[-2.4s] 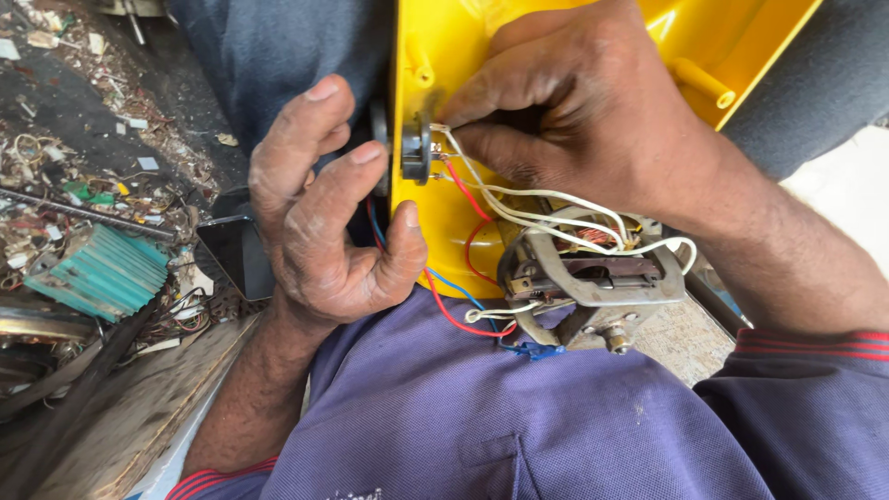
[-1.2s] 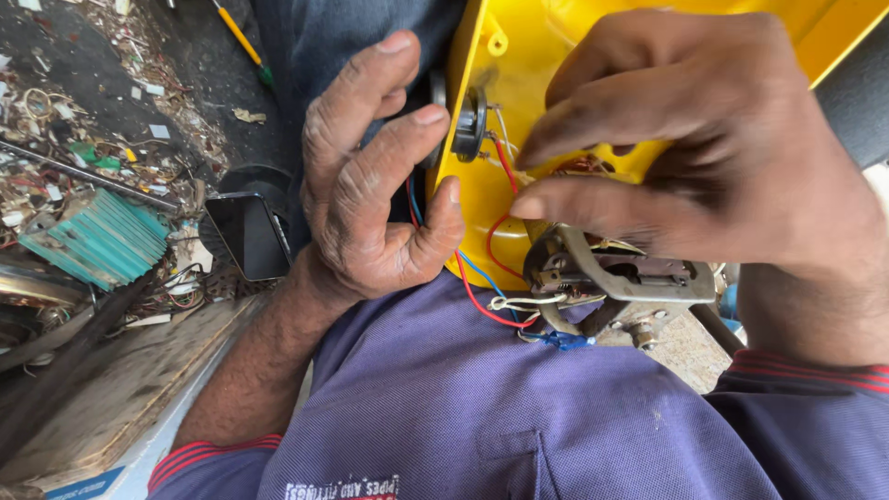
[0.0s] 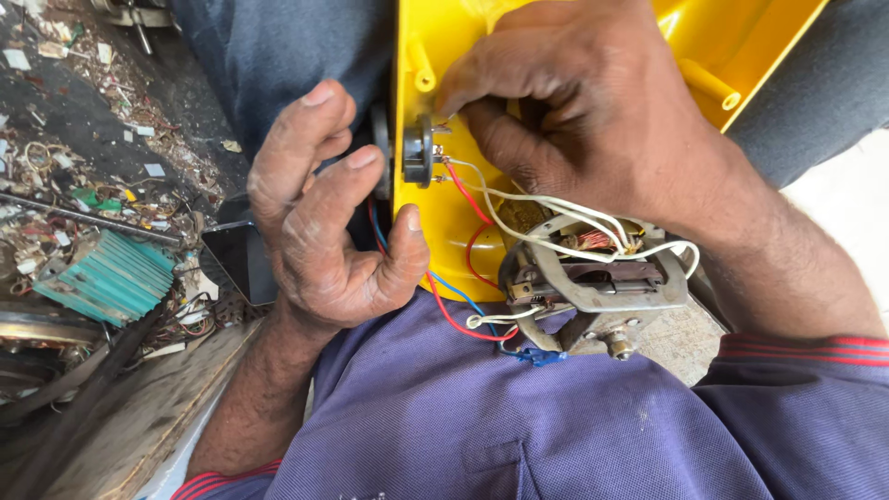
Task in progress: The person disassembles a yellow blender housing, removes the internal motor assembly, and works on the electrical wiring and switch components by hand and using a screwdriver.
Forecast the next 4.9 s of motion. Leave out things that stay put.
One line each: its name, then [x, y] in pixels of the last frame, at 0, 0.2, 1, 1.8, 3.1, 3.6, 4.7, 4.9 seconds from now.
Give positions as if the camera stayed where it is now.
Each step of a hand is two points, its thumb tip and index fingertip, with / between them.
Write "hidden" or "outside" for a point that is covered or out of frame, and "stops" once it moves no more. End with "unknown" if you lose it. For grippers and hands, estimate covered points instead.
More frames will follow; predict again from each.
right hand: [493, 112]/[455, 104] [496, 129]/[459, 117] [460, 143]/[454, 125] [467, 136]/[463, 131] [512, 172]/[487, 155] [465, 151]/[465, 139] [463, 147]/[447, 128] [471, 147]/[459, 136]

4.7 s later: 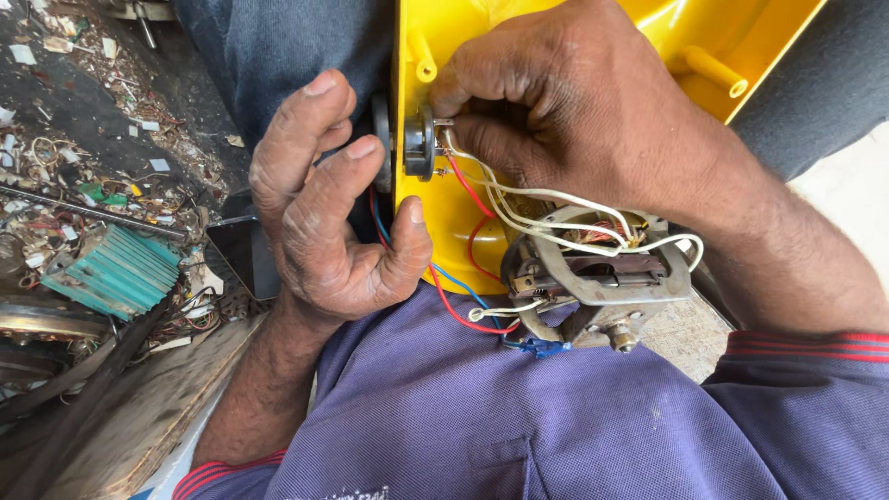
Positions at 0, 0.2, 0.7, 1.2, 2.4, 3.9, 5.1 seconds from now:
yellow blender housing: [556, 108] [558, 109] [556, 110] [554, 112] [541, 120] [569, 120] [557, 129]
white and red motor wires: [492, 192] [492, 198] [492, 194] [491, 196] [512, 198] [518, 167] [511, 184]
left hand: [419, 196]/[365, 139] [419, 198]/[365, 140] [419, 197]/[365, 140] [419, 199]/[361, 143] [421, 196]/[369, 136] [418, 188]/[409, 174] [456, 227]/[460, 182]
right hand: [466, 132]/[450, 112] [474, 133]/[461, 121] [466, 131]/[454, 111] [470, 120]/[459, 116] [486, 158]/[468, 142] [526, 177]/[486, 156] [504, 204]/[514, 181]

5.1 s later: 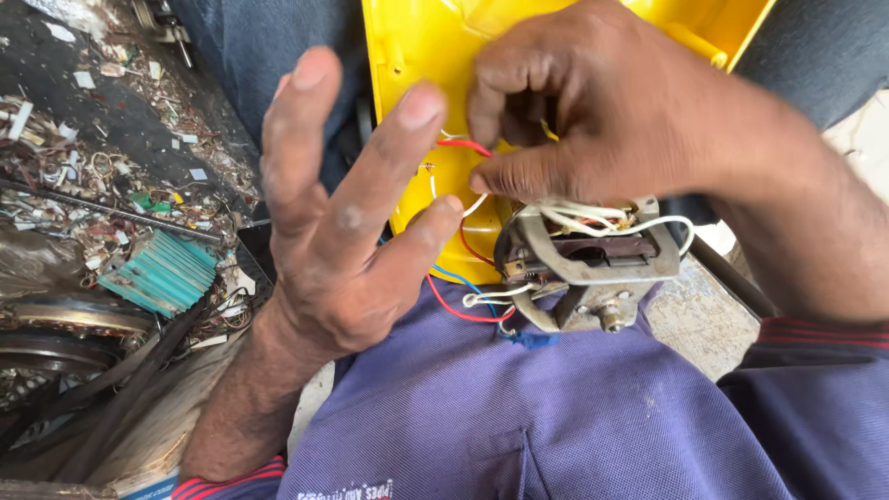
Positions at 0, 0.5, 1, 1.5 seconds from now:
yellow blender housing: [535, 104] [527, 94] [515, 114] [510, 129]
metal blender motor: [589, 258] [579, 275] [564, 291] [566, 294]
white and red motor wires: [493, 164] [512, 177] [472, 182] [484, 160]
left hand: [441, 211]/[441, 164] [445, 207]/[438, 178] [385, 216]/[321, 181] [389, 207]/[320, 168]
right hand: [488, 185]/[497, 161] [449, 206]/[449, 171] [432, 217]/[444, 165] [456, 175]/[478, 163]

